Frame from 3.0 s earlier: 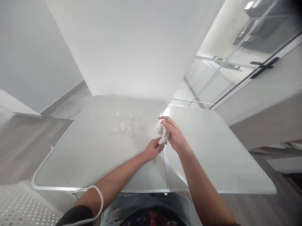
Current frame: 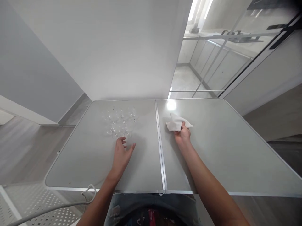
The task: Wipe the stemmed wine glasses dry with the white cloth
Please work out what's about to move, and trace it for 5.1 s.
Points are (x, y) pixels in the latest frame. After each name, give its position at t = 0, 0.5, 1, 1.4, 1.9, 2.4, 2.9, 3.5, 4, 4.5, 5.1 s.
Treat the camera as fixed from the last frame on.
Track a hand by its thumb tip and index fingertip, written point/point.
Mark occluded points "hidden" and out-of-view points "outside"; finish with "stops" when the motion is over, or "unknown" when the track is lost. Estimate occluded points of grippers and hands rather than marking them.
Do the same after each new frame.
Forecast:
white cloth: (178, 123) (176, 121) (157, 130) (158, 135) (158, 133) (157, 134) (159, 131) (149, 130) (158, 130) (153, 127) (157, 132)
clear stemmed wine glass: (126, 132) (129, 129) (151, 134) (153, 142) (154, 139) (154, 139) (154, 137) (148, 133) (161, 139) (148, 132) (157, 137)
left hand: (133, 142)/(125, 138) (137, 130)/(131, 125) (152, 139)/(149, 131) (154, 139)/(153, 147) (157, 140)/(154, 144) (159, 143)/(154, 139) (157, 142)/(154, 141) (149, 133)/(151, 136) (155, 142)/(156, 144) (148, 133)/(149, 139) (154, 142)/(154, 145)
right hand: (183, 121)/(183, 120) (182, 118)/(178, 117) (157, 136)/(157, 120) (162, 135)/(155, 126) (159, 130)/(155, 124) (158, 128)/(155, 126) (159, 133)/(157, 129) (149, 138)/(143, 133) (161, 128)/(158, 130) (150, 138)/(148, 126) (158, 130)/(155, 129)

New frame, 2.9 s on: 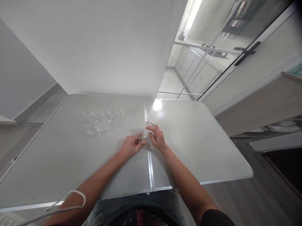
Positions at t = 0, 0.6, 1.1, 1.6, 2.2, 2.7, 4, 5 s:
white cloth: (149, 131) (138, 130) (148, 130) (142, 127) (146, 132) (156, 127) (140, 148) (147, 128)
clear stemmed wine glass: (143, 137) (135, 133) (148, 139) (135, 132) (145, 137) (142, 131) (136, 133) (131, 132)
left hand: (146, 142)/(143, 141) (138, 133)/(140, 136) (144, 142)/(144, 144) (137, 133)/(137, 139) (143, 142)/(143, 145) (141, 136)/(141, 141) (137, 135)/(138, 126) (139, 137)/(132, 126)
right hand: (149, 133)/(146, 129) (139, 139)/(132, 134) (150, 128)/(147, 130) (139, 138)/(137, 126) (147, 130)/(145, 128) (158, 123)/(156, 125) (141, 140)/(142, 140) (149, 126)/(147, 124)

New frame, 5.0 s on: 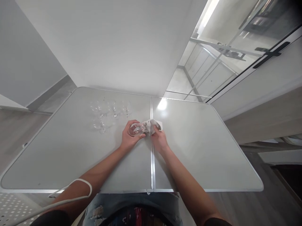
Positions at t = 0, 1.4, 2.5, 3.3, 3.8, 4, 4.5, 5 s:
white cloth: (152, 127) (155, 130) (156, 149) (149, 139) (148, 137) (148, 137) (176, 131) (172, 123)
clear stemmed wine glass: (137, 129) (138, 130) (134, 128) (136, 129) (145, 136) (145, 136) (179, 116) (174, 110)
left hand: (145, 136)/(138, 123) (145, 136)/(139, 124) (142, 131)/(133, 120) (144, 133)/(136, 121) (150, 142)/(147, 129) (151, 143)/(148, 129) (146, 136)/(146, 134) (144, 136)/(146, 135)
right hand: (155, 124)/(152, 122) (151, 131)/(150, 129) (153, 140)/(142, 138) (154, 135)/(149, 135) (143, 139)/(144, 139) (144, 139)/(145, 139) (175, 119)/(175, 122) (171, 114)/(171, 115)

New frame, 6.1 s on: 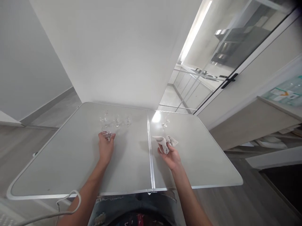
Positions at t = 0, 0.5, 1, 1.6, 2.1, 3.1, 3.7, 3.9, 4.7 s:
white cloth: (165, 143) (167, 142) (163, 146) (155, 137) (156, 139) (156, 145) (154, 151) (155, 148) (157, 154)
clear stemmed wine glass: (107, 134) (138, 132) (143, 137) (150, 141) (153, 152) (153, 145) (151, 148) (152, 149) (155, 149)
left hand: (114, 135)/(107, 133) (143, 134)/(139, 130) (147, 142)/(143, 135) (150, 147)/(147, 138) (148, 158)/(149, 158) (149, 147)/(152, 142) (147, 149)/(145, 150) (148, 150)/(147, 151) (149, 152)/(150, 149)
right hand: (167, 142)/(167, 141) (175, 143)/(171, 139) (170, 139)/(173, 139) (158, 145)/(158, 137) unknown

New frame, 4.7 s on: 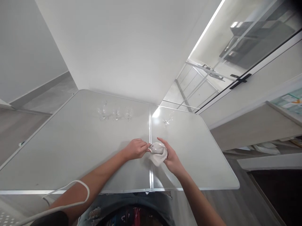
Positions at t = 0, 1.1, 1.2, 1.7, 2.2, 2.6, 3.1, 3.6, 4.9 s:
white cloth: (159, 154) (160, 150) (168, 147) (165, 129) (150, 133) (151, 133) (152, 133) (151, 132) (165, 128)
clear stemmed wine glass: (156, 148) (157, 148) (157, 149) (146, 130) (151, 132) (151, 133) (152, 133) (150, 132) (146, 130)
left hand: (150, 151)/(151, 147) (152, 150)/(152, 149) (154, 149)/(153, 152) (145, 136)/(145, 140) (148, 137)/(145, 142) (147, 139)/(143, 145) (147, 139)/(144, 146) (145, 139)/(146, 141) (145, 134)/(145, 138)
right hand: (159, 156)/(157, 140) (160, 152)/(159, 138) (171, 147)/(175, 135) (172, 128)/(168, 124) (153, 134)/(148, 132) (155, 131)/(151, 134) (152, 131)/(150, 130) (151, 133)/(152, 129) (172, 124)/(166, 121)

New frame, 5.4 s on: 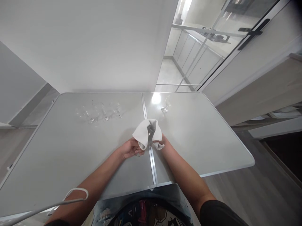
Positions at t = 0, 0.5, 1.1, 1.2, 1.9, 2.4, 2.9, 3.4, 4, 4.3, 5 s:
white cloth: (152, 123) (145, 127) (146, 127) (144, 125) (142, 127) (135, 138) (136, 135) (144, 124) (144, 127) (145, 126) (140, 133)
clear stemmed wine glass: (148, 133) (145, 125) (148, 127) (144, 124) (140, 122) (130, 127) (130, 126) (126, 125) (130, 129) (130, 127) (131, 126)
left hand: (145, 143)/(144, 145) (142, 135)/(142, 140) (144, 139)/(144, 142) (143, 136)/(142, 140) (135, 132)/(135, 136) (128, 127)/(129, 119) (129, 129)/(128, 120) (132, 129)/(124, 120) (139, 134)/(129, 123) (137, 132)/(127, 122) (132, 129)/(127, 120)

